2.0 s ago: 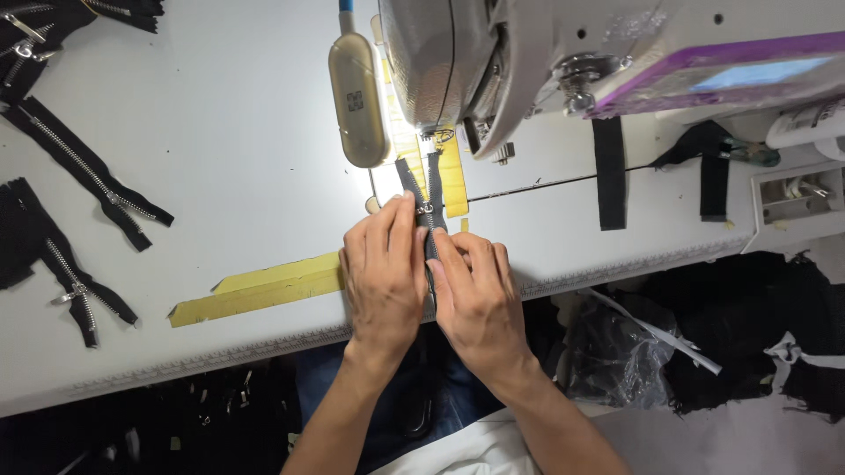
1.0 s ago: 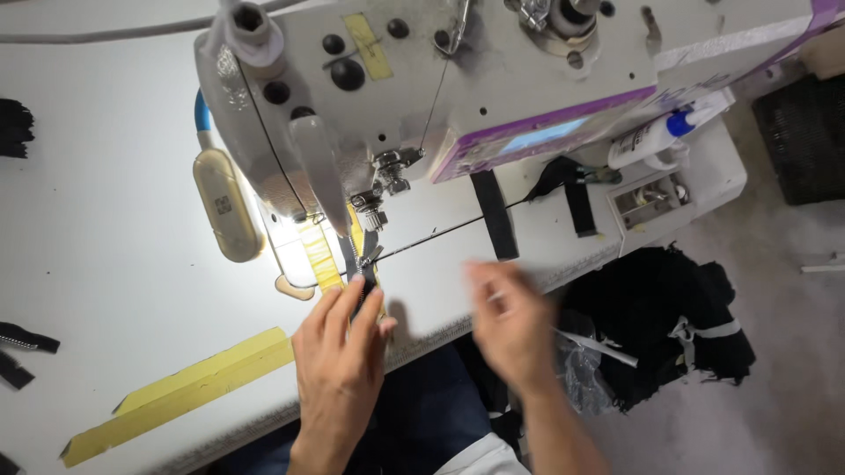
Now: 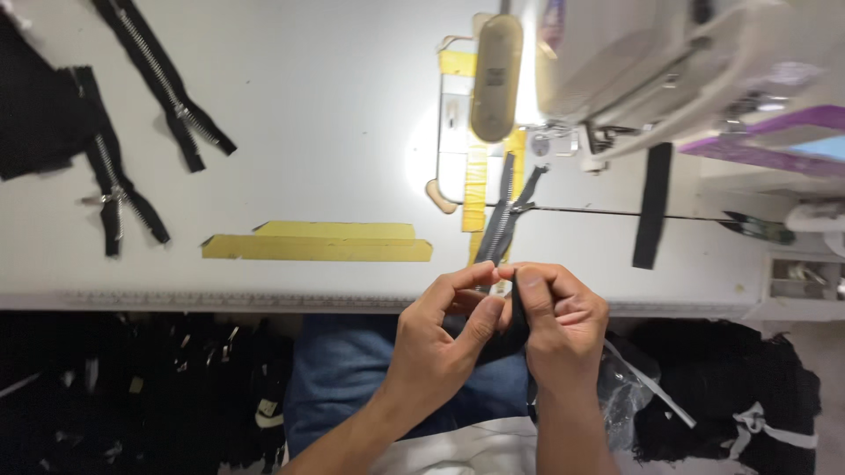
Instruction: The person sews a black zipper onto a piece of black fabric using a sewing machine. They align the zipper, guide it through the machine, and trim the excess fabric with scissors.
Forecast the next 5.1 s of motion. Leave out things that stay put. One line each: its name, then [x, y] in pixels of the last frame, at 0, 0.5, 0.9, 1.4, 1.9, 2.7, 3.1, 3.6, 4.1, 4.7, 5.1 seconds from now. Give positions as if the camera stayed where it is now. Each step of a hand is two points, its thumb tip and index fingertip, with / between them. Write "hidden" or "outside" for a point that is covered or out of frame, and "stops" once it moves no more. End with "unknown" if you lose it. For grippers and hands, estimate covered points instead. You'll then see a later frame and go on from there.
black fabric strip: [508, 330] [457, 277] [464, 282] [462, 296] [470, 308] [426, 314] [450, 311] [497, 321] [502, 307] [513, 239] [501, 249]
left hand: [499, 303]/[500, 271] [445, 258]/[456, 269] [452, 274]/[461, 262] [450, 295]/[456, 304] [457, 304]/[465, 305] [414, 317]/[423, 326] [433, 317]/[445, 314] [472, 325]/[479, 327] [497, 338]/[500, 297] [512, 274]/[498, 247] [493, 285]/[475, 247]
right hand: [523, 270]/[506, 268] [496, 244]/[485, 226] [471, 267]/[468, 256] [530, 263]/[530, 258] [483, 302]/[479, 286] [587, 284]/[580, 291] [535, 335]/[535, 326] [555, 298]/[543, 300] [514, 317]/[500, 310] [532, 179]/[527, 168] [543, 171]/[545, 189]

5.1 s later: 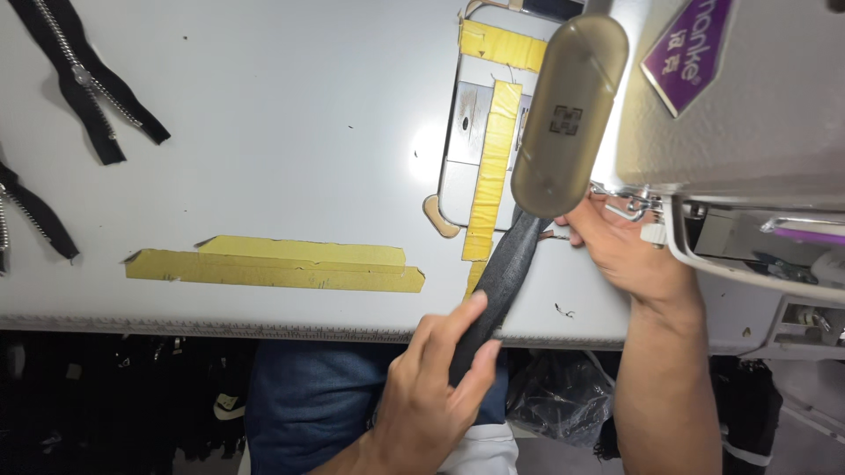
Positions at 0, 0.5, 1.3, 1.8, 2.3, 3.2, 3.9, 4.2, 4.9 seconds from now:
black zipper with metal teeth: [510, 240] [510, 240] [510, 240] [510, 240] [510, 240] [418, 357] [375, 132] [491, 204] [491, 204]
black fabric strip: [502, 284] [499, 283] [509, 277] [502, 265] [495, 278] [446, 343] [349, 153] [485, 211] [487, 223]
left hand: [492, 347]/[476, 302] [422, 381]/[422, 361] [471, 381]/[472, 369] [464, 367]/[465, 357] [459, 366]/[458, 359] [422, 383]/[402, 375] [497, 182]/[476, 193] [510, 175]/[503, 186] [509, 188]/[495, 202]
right hand: [564, 193]/[561, 213] [589, 206]/[588, 198] [557, 187]/[565, 192] [541, 185]/[534, 164] [534, 188]/[536, 181] [560, 295]/[571, 291] [544, 197]/[537, 201] [540, 214]/[549, 208] [522, 212]/[550, 231]

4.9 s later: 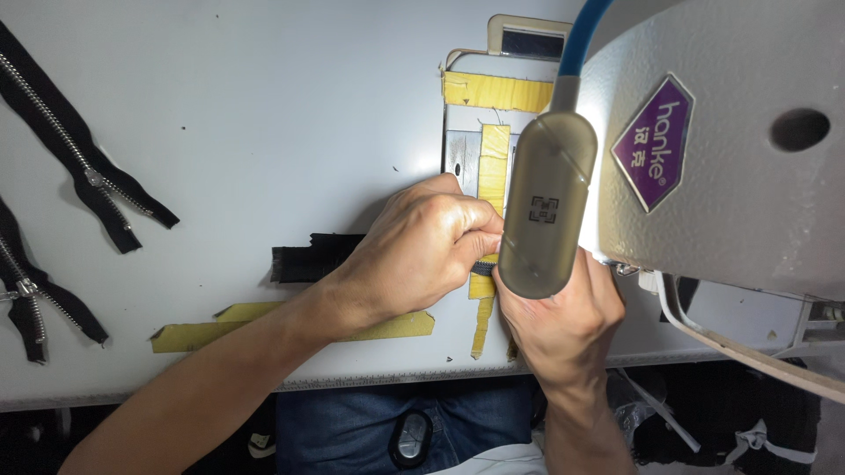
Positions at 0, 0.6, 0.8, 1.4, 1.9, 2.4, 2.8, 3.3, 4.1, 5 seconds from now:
black zipper with metal teeth: [442, 260] [442, 260] [442, 260] [442, 260] [442, 260] [442, 260] [442, 260] [352, 244] [395, 230] [395, 226]
black fabric strip: [483, 268] [488, 261] [489, 261] [489, 272] [484, 262] [494, 273] [490, 264] [489, 266] [377, 248] [376, 248]
left hand: [499, 236]/[488, 249] [498, 223]/[484, 242] [499, 225]/[500, 235] [497, 228]/[472, 249] [484, 222]/[459, 242] [502, 223]/[503, 228] [499, 220]/[500, 235] [507, 232]/[495, 244] [522, 273]/[509, 282] [496, 264]/[500, 292]
right hand: [518, 251]/[546, 269] [544, 260]/[545, 263] [540, 246]/[551, 264] [547, 263]/[558, 256] [578, 281]/[601, 262] [538, 258]/[544, 297] [543, 270]/[547, 264] [545, 270]/[559, 244] [567, 292]/[577, 280] [561, 298]/[577, 285]

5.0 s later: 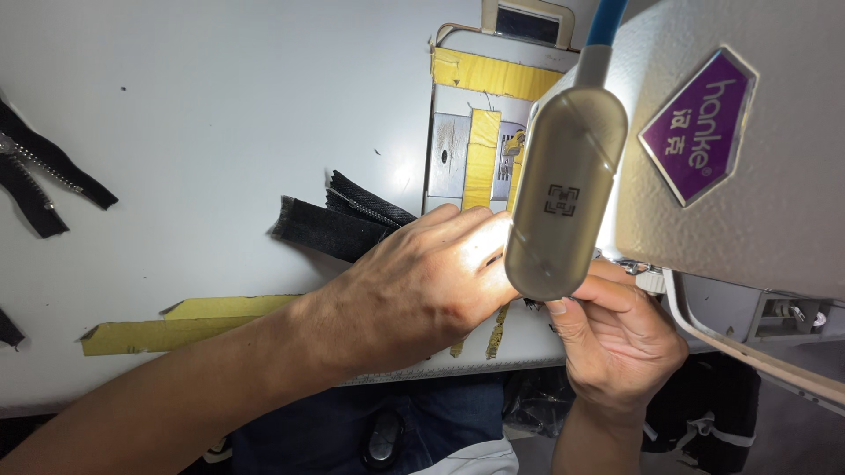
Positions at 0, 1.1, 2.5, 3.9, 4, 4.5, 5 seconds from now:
black zipper with metal teeth: [385, 212] [373, 218] [318, 169] stops
black fabric strip: [357, 237] [345, 241] [462, 201] [476, 178] [479, 179] [476, 190] [416, 224]
left hand: [490, 258]/[494, 288] [529, 285]/[497, 279] [463, 173]/[489, 191] [473, 150]/[478, 162] [478, 149]/[474, 162] [466, 157]/[464, 159] [479, 250]/[470, 230]
right hand: [551, 295]/[567, 281] [555, 285]/[569, 275] [545, 215]/[526, 235] [571, 221]/[597, 205] [598, 210]/[605, 174] [556, 229]/[586, 207] [529, 265]/[538, 241]

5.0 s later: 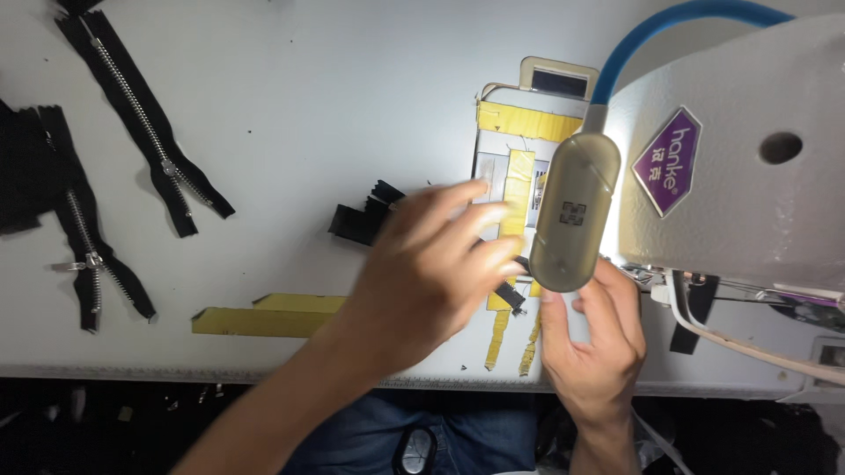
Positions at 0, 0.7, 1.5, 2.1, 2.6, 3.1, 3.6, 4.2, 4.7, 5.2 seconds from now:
black zipper with metal teeth: [442, 240] [512, 285] [501, 323] [481, 347] [503, 313] [515, 315] [508, 335] [518, 322] [504, 324] [507, 320]
black fabric strip: [456, 248] [518, 290] [513, 306] [503, 345] [509, 310] [521, 306] [519, 334] [525, 315] [515, 327] [517, 325]
left hand: [508, 268]/[501, 250] [502, 279]/[496, 261] [529, 240]/[504, 178] [520, 243]/[535, 217] [507, 284]/[482, 272] [522, 295]/[499, 284] [569, 259]/[522, 274] [551, 239]/[523, 226] [505, 252]/[513, 254] [500, 267]/[506, 271]
right hand: [556, 288]/[563, 266] [533, 358]/[540, 333] [505, 369]/[522, 347] [502, 361]/[505, 328] [501, 367]/[521, 326] [506, 374]/[528, 326] [508, 374]/[527, 325] [528, 351]/[527, 318] [521, 314]/[522, 309] [522, 313]/[536, 305]

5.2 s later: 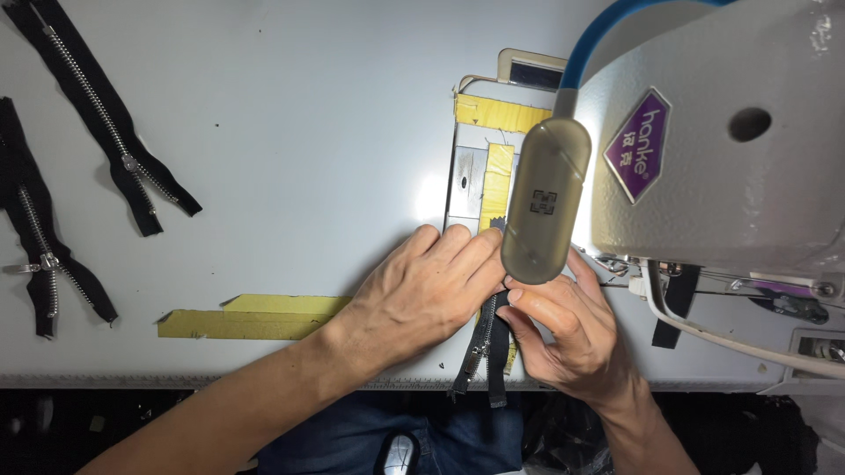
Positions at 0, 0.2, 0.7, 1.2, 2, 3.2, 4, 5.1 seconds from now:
black zipper with metal teeth: [490, 311] [491, 314] [493, 311] [492, 312] [498, 292] [497, 276] [496, 309] [507, 318]
black fabric strip: [500, 317] [503, 316] [503, 315] [502, 313] [506, 290] [509, 279] [509, 310] [522, 314]
left hand: [482, 258]/[490, 262] [478, 252]/[480, 272] [483, 240]/[489, 249] [489, 251]/[496, 254] [509, 227]/[512, 204] [482, 319]/[471, 291] [488, 362]/[497, 344] [523, 285]/[532, 268]
right hand: [506, 305]/[520, 296] [504, 302]/[521, 294] [505, 303]/[521, 295] [503, 298]/[528, 285] [514, 280]/[564, 247] [491, 356]/[516, 339] [500, 382]/[502, 363] [510, 333]/[517, 333]

